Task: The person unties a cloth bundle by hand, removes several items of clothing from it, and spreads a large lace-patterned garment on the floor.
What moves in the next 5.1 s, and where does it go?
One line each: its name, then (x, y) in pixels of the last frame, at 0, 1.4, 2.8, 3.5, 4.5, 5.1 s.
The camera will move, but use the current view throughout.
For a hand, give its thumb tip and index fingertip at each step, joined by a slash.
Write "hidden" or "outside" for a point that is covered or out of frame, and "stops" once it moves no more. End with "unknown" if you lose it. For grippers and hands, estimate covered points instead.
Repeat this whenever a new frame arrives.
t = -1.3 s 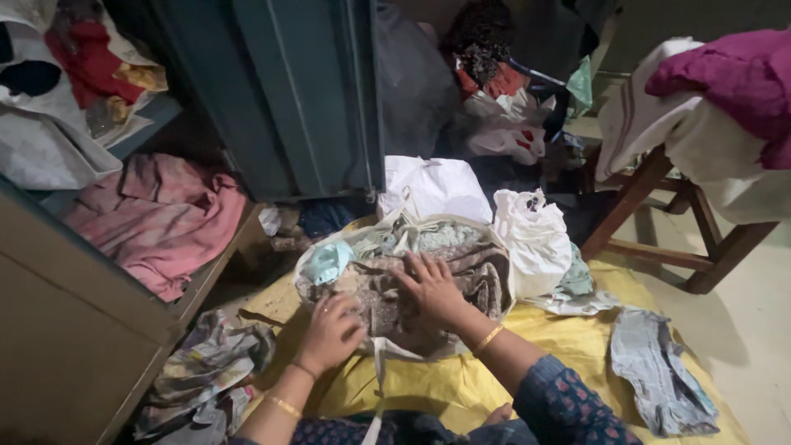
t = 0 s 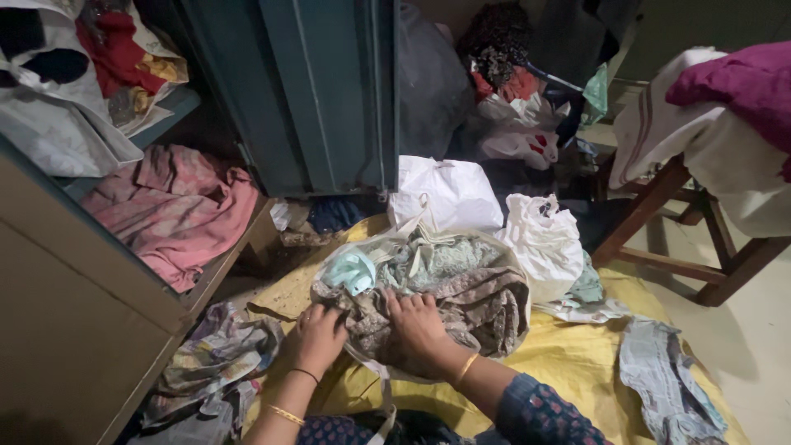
cream tote bag with red lettering: (414, 319) (417, 259) (423, 254) (427, 249) (425, 252) (427, 255)
taupe embroidered garment: (445, 311) (711, 139) (677, 360) (740, 335) (743, 355) (756, 360)
left hand: (342, 326)/(338, 312) (407, 296)/(387, 273) (472, 325)/(477, 311) (465, 317)/(470, 307) (462, 326)/(469, 318) (456, 325)/(463, 317)
right hand: (390, 336)/(391, 285) (736, 149)/(774, 124) (644, 412)/(655, 374) outside (631, 367)/(664, 356) (697, 370)/(696, 367)

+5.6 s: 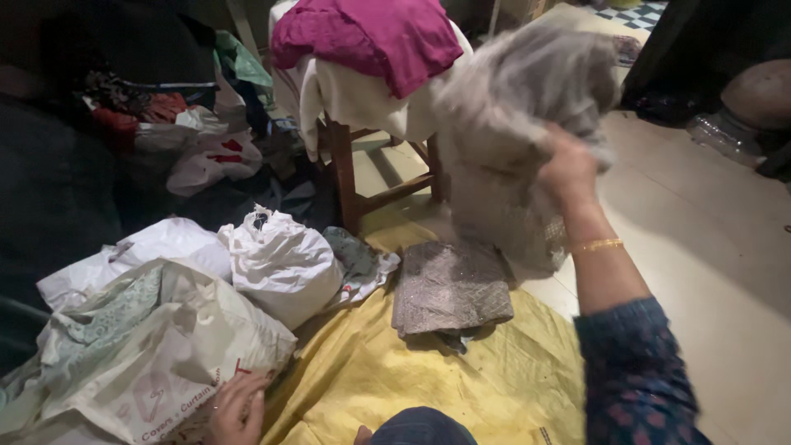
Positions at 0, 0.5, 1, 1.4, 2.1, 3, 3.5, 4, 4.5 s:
cream tote bag with red lettering: (154, 365) (172, 358) (154, 364) (174, 353) (178, 347) (168, 347) (141, 381) (148, 399) (145, 413)
taupe embroidered garment: (522, 136) (467, 271) (574, 87) (513, 287) (549, 174) (490, 263) (495, 271) (558, 299) (558, 299)
left hand: (258, 394)/(261, 382) (256, 390)/(258, 378) (252, 391)/(256, 379) (260, 387)/(263, 377) (262, 388)/(265, 377) (271, 391)/(273, 380) (189, 375)/(164, 350) (114, 408)/(94, 391) outside
right hand: (543, 158)/(537, 138) (515, 254)/(503, 244) (569, 121)/(554, 116) (505, 336)/(484, 322) (592, 192)/(569, 159) (505, 254)/(513, 236) (450, 277)/(455, 265) (213, 356)/(196, 333) (123, 402)/(83, 367)

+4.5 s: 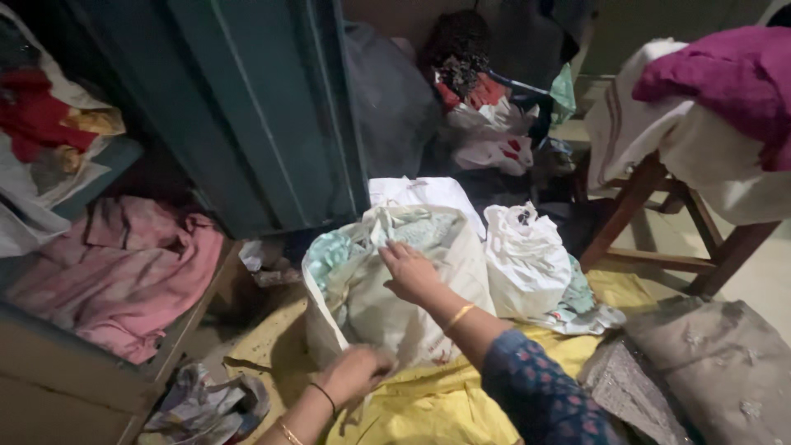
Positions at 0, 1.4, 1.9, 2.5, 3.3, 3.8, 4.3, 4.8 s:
cream tote bag with red lettering: (395, 303) (405, 330) (476, 344) (516, 324) (515, 305) (509, 309) (516, 310) (526, 324)
long pale green lace-hemmed skirt: (383, 297) (415, 303) (521, 155) (757, 365) (772, 336) (694, 341) (705, 341) (547, 302)
left hand: (383, 376)/(388, 370) (355, 325)/(346, 304) (394, 295)/(366, 259) (479, 323)/(472, 292) (487, 334)/(487, 304) (495, 352)/(498, 326) (505, 343)/(504, 319) (497, 306)/(463, 272)
right hand: (386, 286)/(381, 247) (429, 313)/(417, 281) (633, 172)/(647, 148) (779, 408)/outside (746, 360)/(747, 335) (783, 369)/outside (787, 334)/outside (533, 387)/(520, 374)

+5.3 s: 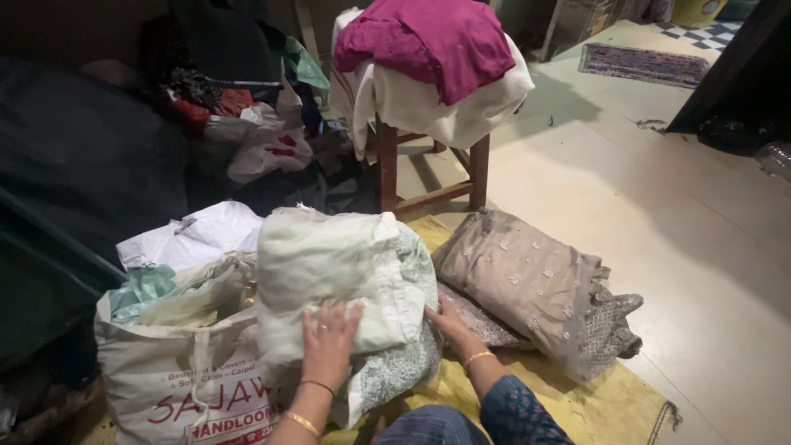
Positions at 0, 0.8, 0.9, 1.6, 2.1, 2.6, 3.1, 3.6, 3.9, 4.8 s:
long pale green lace-hemmed skirt: (346, 303) (327, 279) (357, 262) (447, 302) (430, 297) (406, 270) (392, 295) (389, 300) (384, 301) (382, 297)
light blue satin cloth: hidden hidden hidden hidden hidden (578, 206) (586, 275) (584, 290) (622, 301) (639, 305)
left hand: (341, 334)/(357, 299) (236, 287)/(238, 281) (259, 288)/(258, 278) (332, 325)/(337, 326) (331, 328)/(328, 333) (246, 266)/(240, 256) (227, 303)/(216, 301) (238, 323)/(229, 291) (237, 330)/(229, 291) (244, 330)/(226, 292)
right hand: (420, 306)/(427, 297) (459, 253)/(464, 242) (508, 224)/(540, 211) (459, 336)/(473, 292) (537, 308)/(548, 285) (675, 226)/(672, 216) (570, 312)/(592, 286) (591, 337)/(622, 314) (720, 310)/(715, 298) (673, 303)/(682, 299)

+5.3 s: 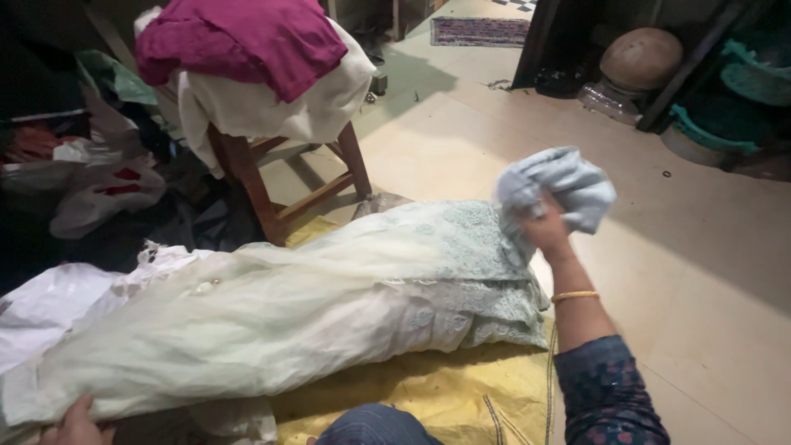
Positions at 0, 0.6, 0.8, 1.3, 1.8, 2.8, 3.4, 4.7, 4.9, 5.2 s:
cream tote bag with red lettering: (210, 423) (210, 423) (210, 423) outside outside outside outside outside (224, 429) (125, 411)
long pale green lace-hemmed skirt: (290, 319) (320, 312) (337, 317) (312, 344) outside stops
light blue satin cloth: (556, 188) (477, 255) (483, 254) (458, 276) stops
grey-green lace top: hidden hidden hidden hidden hidden hidden hidden outside outside (7, 397)
sheer net scarf with gold border: (40, 405) (40, 405) (40, 405) (40, 405) (40, 405) outside outside (269, 267) (253, 269) (291, 346)
mint green cloth: outside outside outside outside outside outside outside outside outside (38, 321)
left hand: (118, 398)/(77, 379) (175, 340)/(169, 316) (336, 342)/(331, 298) (228, 415)/(215, 391) outside/(91, 421) outside outside outside outside outside
right hand: (512, 217)/(518, 193) (432, 275)/(444, 260) (432, 274)/(443, 257) (372, 297)/(374, 268) (349, 309)/(347, 285) outside (119, 417)/(93, 401) (203, 407)/(201, 393) (186, 333)/(170, 330) (231, 205)/(239, 199)

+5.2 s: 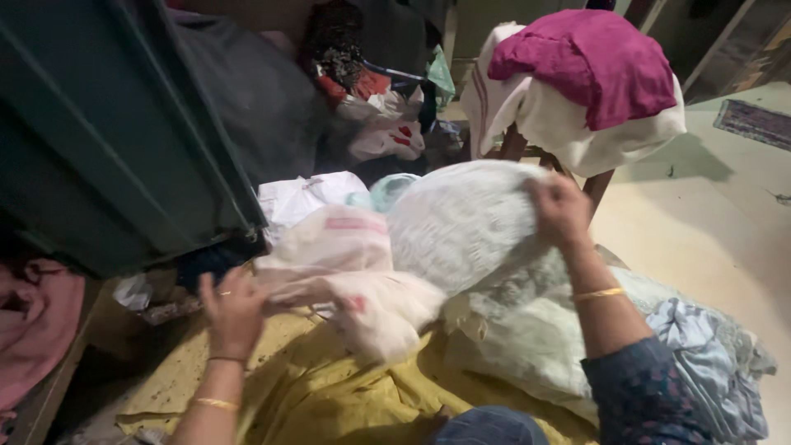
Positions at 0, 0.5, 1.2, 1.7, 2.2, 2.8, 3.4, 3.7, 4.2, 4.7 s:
cream tote bag with red lettering: (349, 282) (295, 320) (286, 333) (284, 333) (297, 338) (306, 327) (310, 301) (307, 295) (305, 335) (304, 298)
grey-green lace top: (467, 229) (505, 268) (578, 207) (593, 285) stops
sheer net scarf with gold border: (507, 315) (487, 321) (495, 300) (480, 275) (477, 266) stops
mint green cloth: (383, 194) (382, 235) stops
left hand: (258, 296)/(266, 281) (219, 346)/(221, 343) (296, 380)/(293, 347) (296, 355)/(294, 350) (356, 389)/(366, 380) (199, 345)/(202, 327) (206, 286)/(216, 272) (236, 276)/(191, 253) (294, 341)/(255, 326) (193, 339)/(170, 324)
right hand: (534, 186)/(537, 184) (566, 282)/(584, 261) (681, 192)/(683, 175) (646, 287)/(636, 263) (444, 333)/(428, 303) (382, 257)/(375, 241) (394, 200)/(388, 190) (373, 237)/(382, 201) (325, 333)/(325, 298) (397, 220)/(397, 209)

